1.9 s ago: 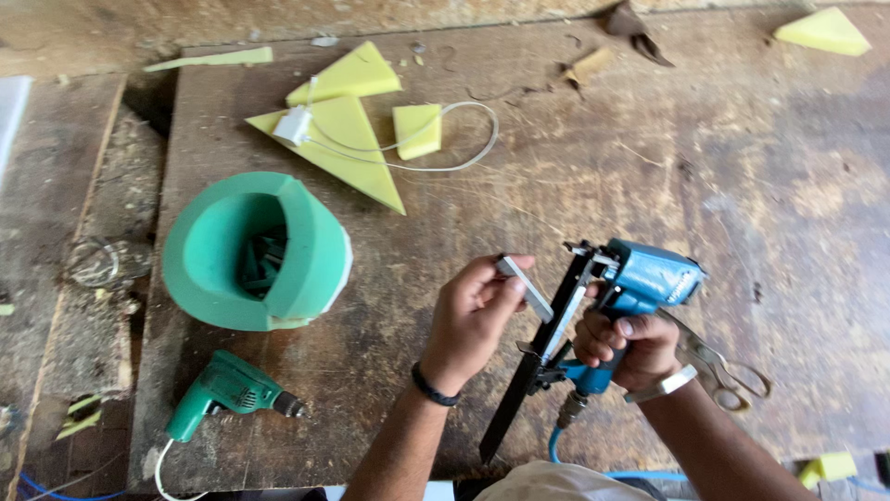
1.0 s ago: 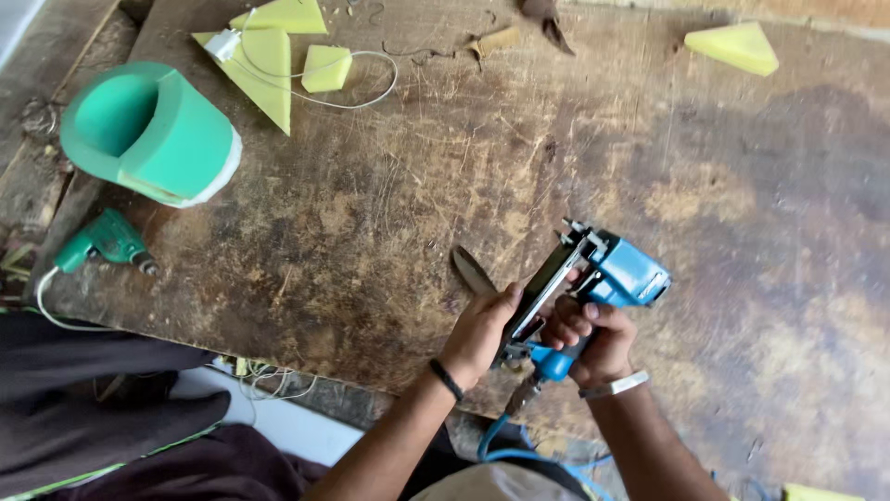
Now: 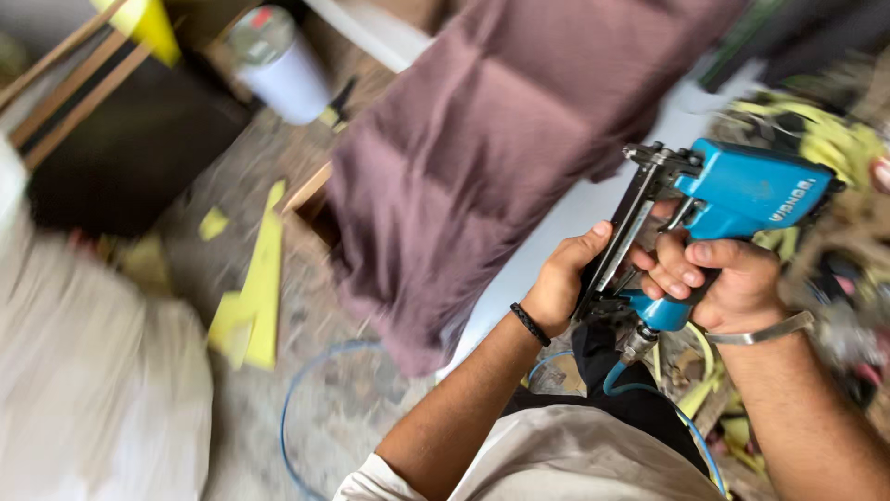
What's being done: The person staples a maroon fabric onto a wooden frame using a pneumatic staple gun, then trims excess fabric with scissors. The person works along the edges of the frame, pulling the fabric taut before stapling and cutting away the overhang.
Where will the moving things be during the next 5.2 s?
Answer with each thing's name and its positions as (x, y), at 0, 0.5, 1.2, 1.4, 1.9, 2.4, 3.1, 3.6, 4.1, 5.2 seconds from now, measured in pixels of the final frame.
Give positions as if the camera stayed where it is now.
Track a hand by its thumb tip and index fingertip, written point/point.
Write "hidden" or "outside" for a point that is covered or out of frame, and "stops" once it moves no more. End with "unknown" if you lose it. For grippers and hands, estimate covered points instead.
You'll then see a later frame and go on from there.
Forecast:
blue pneumatic staple gun: (709, 220) (378, 169) (400, 158) (391, 169) (344, 166) (308, 140) (232, 156) (247, 182) (247, 187) (302, 205)
maroon fabric: (487, 139) (487, 139) (422, 129) (388, 123) (413, 123) (367, 138) (329, 164) (331, 162) (340, 163) (350, 165)
left hand: (604, 220)/(642, 259) (366, 244)/(369, 246) (329, 348)/(331, 351) (326, 332)/(326, 330) (323, 212)/(320, 204) (296, 206)/(295, 212) (264, 227)/(253, 225) (256, 218)/(248, 214) (269, 211)/(273, 211) (280, 227)/(271, 227)
right hand: (706, 252)/(659, 215) (372, 188)/(381, 186) (394, 175)/(406, 177) (384, 184)/(396, 186) (339, 187)/(344, 183) (304, 170)/(311, 163) (240, 180)/(235, 169) (256, 204)/(258, 207) (257, 205)/(256, 192) (298, 227)/(305, 227)

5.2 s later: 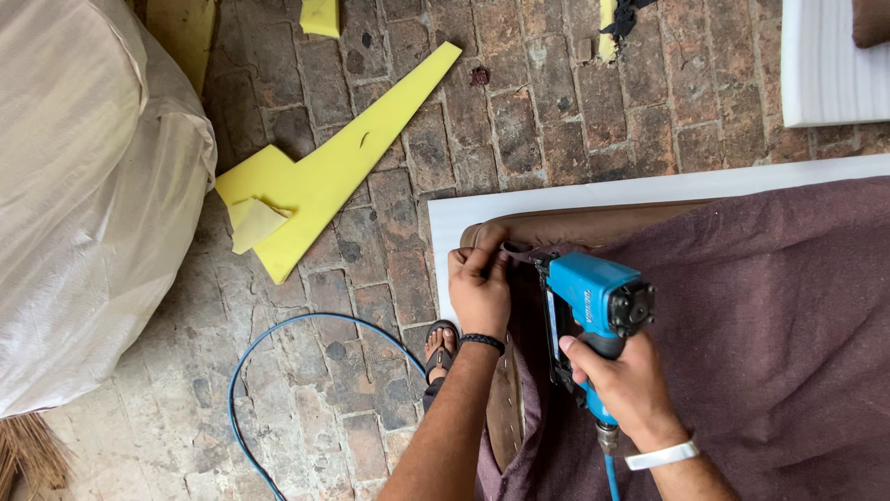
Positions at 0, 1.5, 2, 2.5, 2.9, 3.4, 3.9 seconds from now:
blue pneumatic staple gun: (595, 317) (790, 374) (774, 456) (827, 494) outside (843, 465) (640, 356)
maroon fabric: (723, 355) (755, 344) (810, 335) (770, 317) (740, 309) (821, 322) (732, 274)
left hand: (507, 256)/(492, 236) (529, 417)/(480, 385) (512, 480)/(491, 477) outside outside (566, 484)/(558, 494) (536, 468)/(535, 462)
right hand: (564, 343)/(572, 351) (750, 406)/(782, 406) (762, 498)/(795, 463) outside/(843, 493) outside outside/(849, 490) (671, 391)/(671, 351)

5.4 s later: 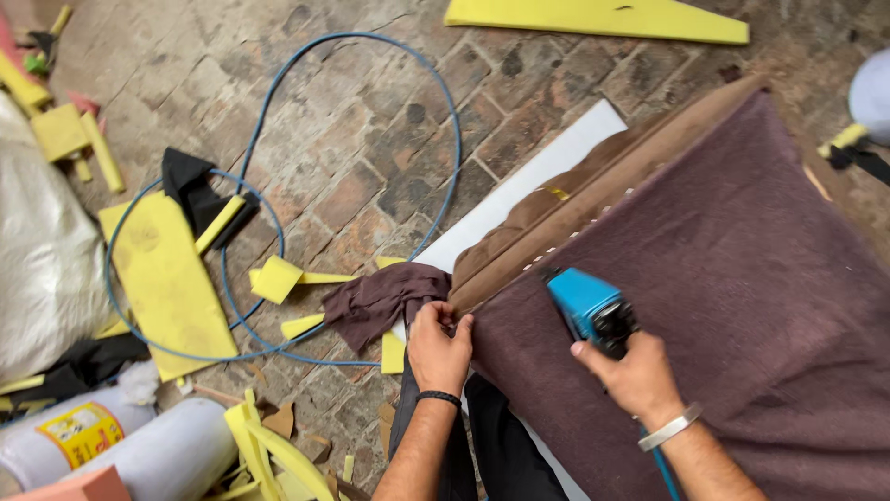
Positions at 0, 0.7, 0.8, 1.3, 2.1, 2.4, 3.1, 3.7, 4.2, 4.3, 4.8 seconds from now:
blue pneumatic staple gun: (595, 313) (780, 238) (773, 240) (737, 275) (665, 317) (635, 338) (573, 369) (615, 399) (685, 460) (696, 485) outside
maroon fabric: (723, 320) (769, 419) (764, 420) (790, 412) (789, 390) (769, 379) (728, 375) (740, 390) (789, 484) outside outside
left hand: (467, 317)/(448, 313) (641, 262)/(616, 267) (641, 266)/(615, 271) (635, 278)/(607, 254) (594, 306)/(576, 270) (561, 316)/(545, 286) (481, 300)/(493, 291) (479, 292)/(489, 292) (573, 292)/(562, 271) (600, 308)/(596, 273) outside
right hand: (578, 350)/(593, 346) (754, 253)/(757, 234) (748, 257)/(750, 241) (717, 302)/(718, 291) (650, 346)/(665, 356) (630, 364)/(643, 362) (577, 396)/(581, 381) (602, 423)/(610, 410) (655, 473)/(655, 481) (664, 490)/(664, 500) outside

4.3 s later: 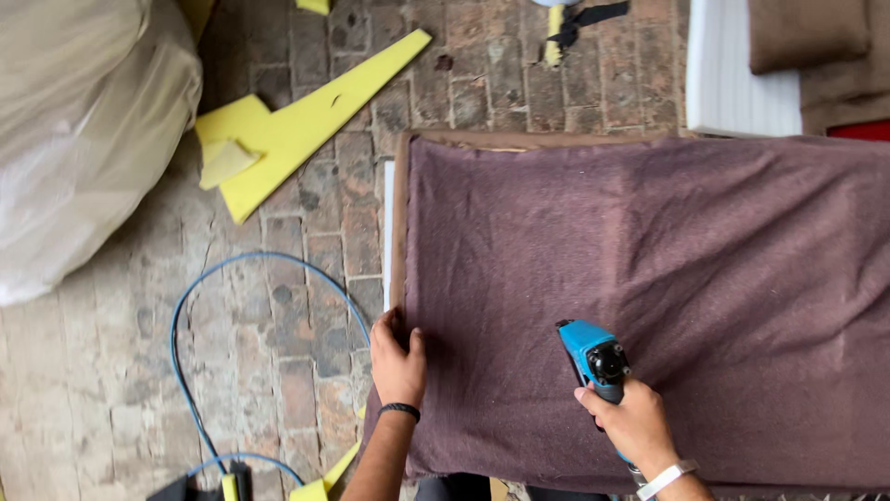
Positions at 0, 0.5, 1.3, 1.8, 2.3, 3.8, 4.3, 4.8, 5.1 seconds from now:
blue pneumatic staple gun: (598, 362) (750, 363) (795, 244) (862, 228) (881, 128) (865, 127) outside outside (884, 182)
maroon fabric: (661, 306) (700, 322) (653, 294) (685, 289) (707, 283) (700, 263) (671, 272) (657, 279) (657, 278)
left hand: (415, 326)/(392, 306) (660, 419)/(640, 382) (660, 435)/(652, 439) (655, 132)/(630, 102) (785, 181)/(753, 182) (829, 196)/(830, 156) (823, 214)/(836, 166) (817, 230)/(819, 200) (816, 231)/(819, 199)
right hand: (579, 391)/(590, 395) (713, 371)/(722, 379) (761, 260)/(779, 262) (835, 246)/(845, 252) (869, 165)/(865, 151) (847, 157)/(875, 145) outside (864, 192)/(873, 202) (857, 196)/(859, 200)

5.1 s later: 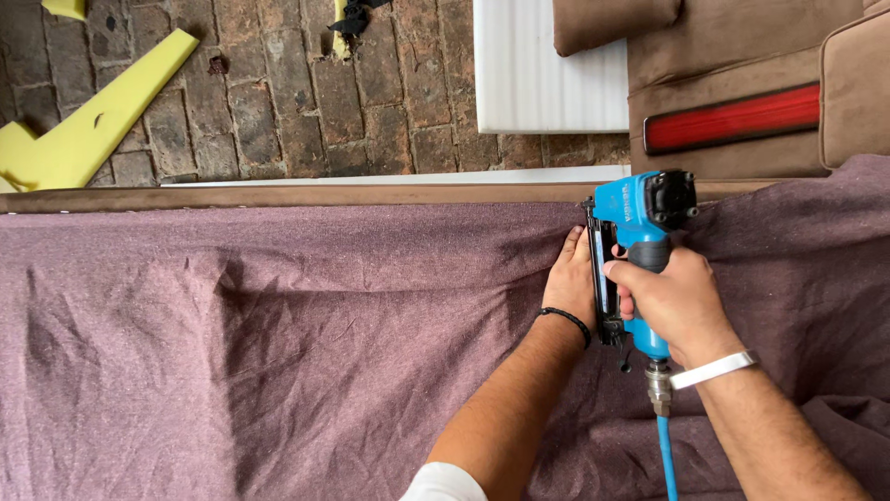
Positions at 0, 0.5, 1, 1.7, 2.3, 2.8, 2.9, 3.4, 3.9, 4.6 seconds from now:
blue pneumatic staple gun: (641, 246) (602, 264) (528, 271) (417, 269) (371, 278) (350, 276) (346, 267) (254, 253) (197, 243) (120, 237)
maroon fabric: (452, 348) (452, 362) (410, 375) (365, 380) (346, 377) (336, 380) (331, 375) (306, 374) (281, 374) (244, 377)
left hand: (615, 286)/(621, 242) (419, 268)/(400, 213) (389, 265)/(379, 204) (327, 270)/(315, 199) (243, 207)/(245, 205) (249, 213)/(236, 208) (244, 210)/(229, 199) (210, 204)/(211, 198) (139, 216)/(127, 209) (55, 227)/(30, 206)
right hand: (611, 266)/(615, 270) (572, 278)/(576, 281) (499, 279)/(501, 276) (387, 282)/(395, 276) (343, 292)/(354, 286) (321, 290)/(334, 280) (319, 286)/(332, 284) (237, 275)/(251, 274) (178, 265)/(195, 270) (105, 264)/(119, 258)

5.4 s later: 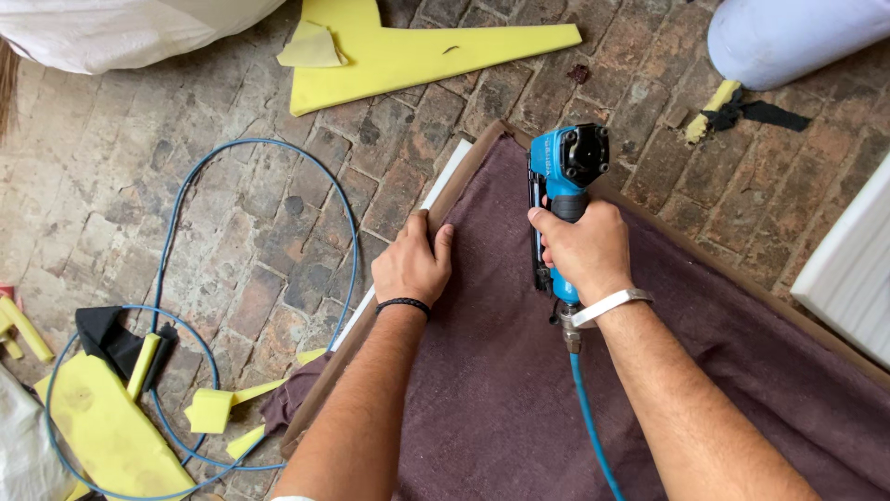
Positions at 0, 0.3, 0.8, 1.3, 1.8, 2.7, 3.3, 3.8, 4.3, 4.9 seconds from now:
blue pneumatic staple gun: (563, 195) (548, 173) (557, 163) (541, 147) (559, 195) outside outside outside outside outside
maroon fabric: (542, 383) (546, 374) (561, 372) (562, 359) (566, 375) (685, 465) (658, 457) (705, 463) outside outside
left hand: (447, 229)/(421, 218) (449, 223)/(423, 212) (446, 220)/(419, 210) (447, 222)/(420, 215) (445, 219)/(419, 213) outside outside outside outside outside
right hand: (535, 214)/(543, 215) (522, 200)/(531, 204) (536, 193)/(548, 201) (531, 185)/(548, 187) (537, 221)/(557, 224) outside outside outside outside outside

